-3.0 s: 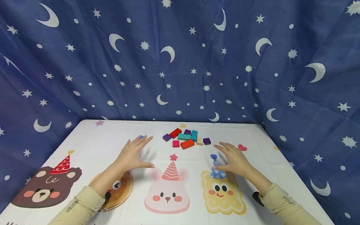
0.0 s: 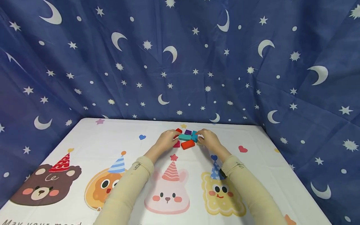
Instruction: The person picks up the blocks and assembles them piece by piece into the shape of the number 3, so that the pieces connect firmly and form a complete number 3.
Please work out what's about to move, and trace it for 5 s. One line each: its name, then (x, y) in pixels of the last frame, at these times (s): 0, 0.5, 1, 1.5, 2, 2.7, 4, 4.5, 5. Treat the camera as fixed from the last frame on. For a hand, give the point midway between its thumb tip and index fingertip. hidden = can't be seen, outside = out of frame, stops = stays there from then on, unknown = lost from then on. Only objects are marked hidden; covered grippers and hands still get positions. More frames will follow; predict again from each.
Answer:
long turquoise block: (184, 137) (186, 137) (187, 137) (186, 137) (183, 135) (177, 138) (173, 150) (166, 153) (167, 163)
small teal-blue block: (195, 138) (195, 138) (195, 138) (195, 138) (195, 139) (195, 138) (197, 139) (199, 140) (191, 152)
left hand: (179, 137) (182, 135) (183, 137) (183, 138) (181, 136) (176, 139) (172, 151) (166, 155) (166, 164)
right hand: (197, 137) (195, 137) (193, 137) (193, 139) (195, 138) (194, 140) (196, 140) (199, 141) (191, 153)

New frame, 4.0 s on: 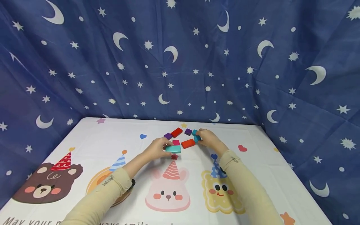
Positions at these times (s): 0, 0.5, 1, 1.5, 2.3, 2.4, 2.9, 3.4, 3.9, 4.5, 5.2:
long turquoise block: (173, 149) (167, 152) (168, 161) (171, 166) (176, 163) stops
small teal-blue block: (197, 138) (199, 139) (192, 151) (189, 161) (186, 164) stops
left hand: (172, 150) (166, 154) (167, 163) (171, 167) (175, 165) stops
right hand: (197, 139) (199, 140) (191, 152) (187, 161) (185, 165) stops

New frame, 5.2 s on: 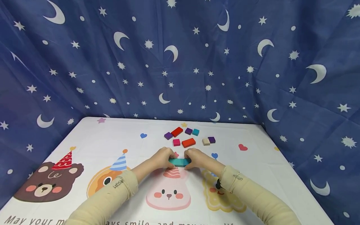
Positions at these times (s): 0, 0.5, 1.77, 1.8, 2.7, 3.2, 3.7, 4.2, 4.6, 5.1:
small beige wooden block: (206, 142) (206, 142) (206, 142) (206, 142) (205, 141) (202, 143) (198, 146) (197, 148) (197, 151) (195, 152)
right hand: (185, 165) (185, 160) (203, 140) (203, 140) (205, 142) (201, 143) (198, 147) (197, 150) (197, 152) (195, 153)

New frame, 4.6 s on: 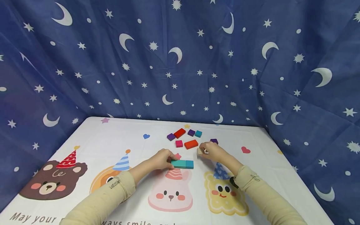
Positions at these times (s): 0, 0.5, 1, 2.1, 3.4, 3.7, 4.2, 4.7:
small beige wooden block: (200, 153) (198, 154) (195, 156) stops
right hand: (200, 154) (197, 154) (195, 158) (195, 160) (195, 159) (195, 159) (196, 158) (199, 157)

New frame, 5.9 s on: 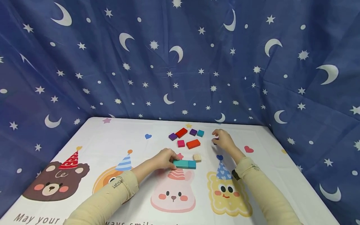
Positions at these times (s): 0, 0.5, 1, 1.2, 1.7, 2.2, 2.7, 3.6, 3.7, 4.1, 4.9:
small purple block: (215, 141) (216, 142) (216, 141) (217, 141) (216, 141) (216, 141) (216, 140) (211, 142) (209, 142) (208, 143) (202, 161)
right hand: (212, 137) (217, 137) (217, 141) (217, 141) (216, 142) (217, 142) (217, 140) (211, 143) (211, 143) (208, 144) (203, 163)

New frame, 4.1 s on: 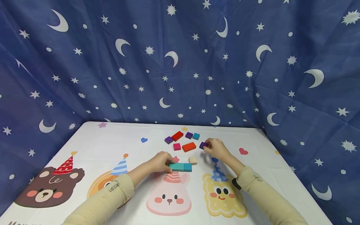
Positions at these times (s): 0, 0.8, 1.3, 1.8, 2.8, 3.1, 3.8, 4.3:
small purple block: (203, 146) (198, 164) (197, 166) (198, 172) (195, 175) stops
right hand: (204, 147) (199, 165) (197, 167) (198, 172) (194, 176) stops

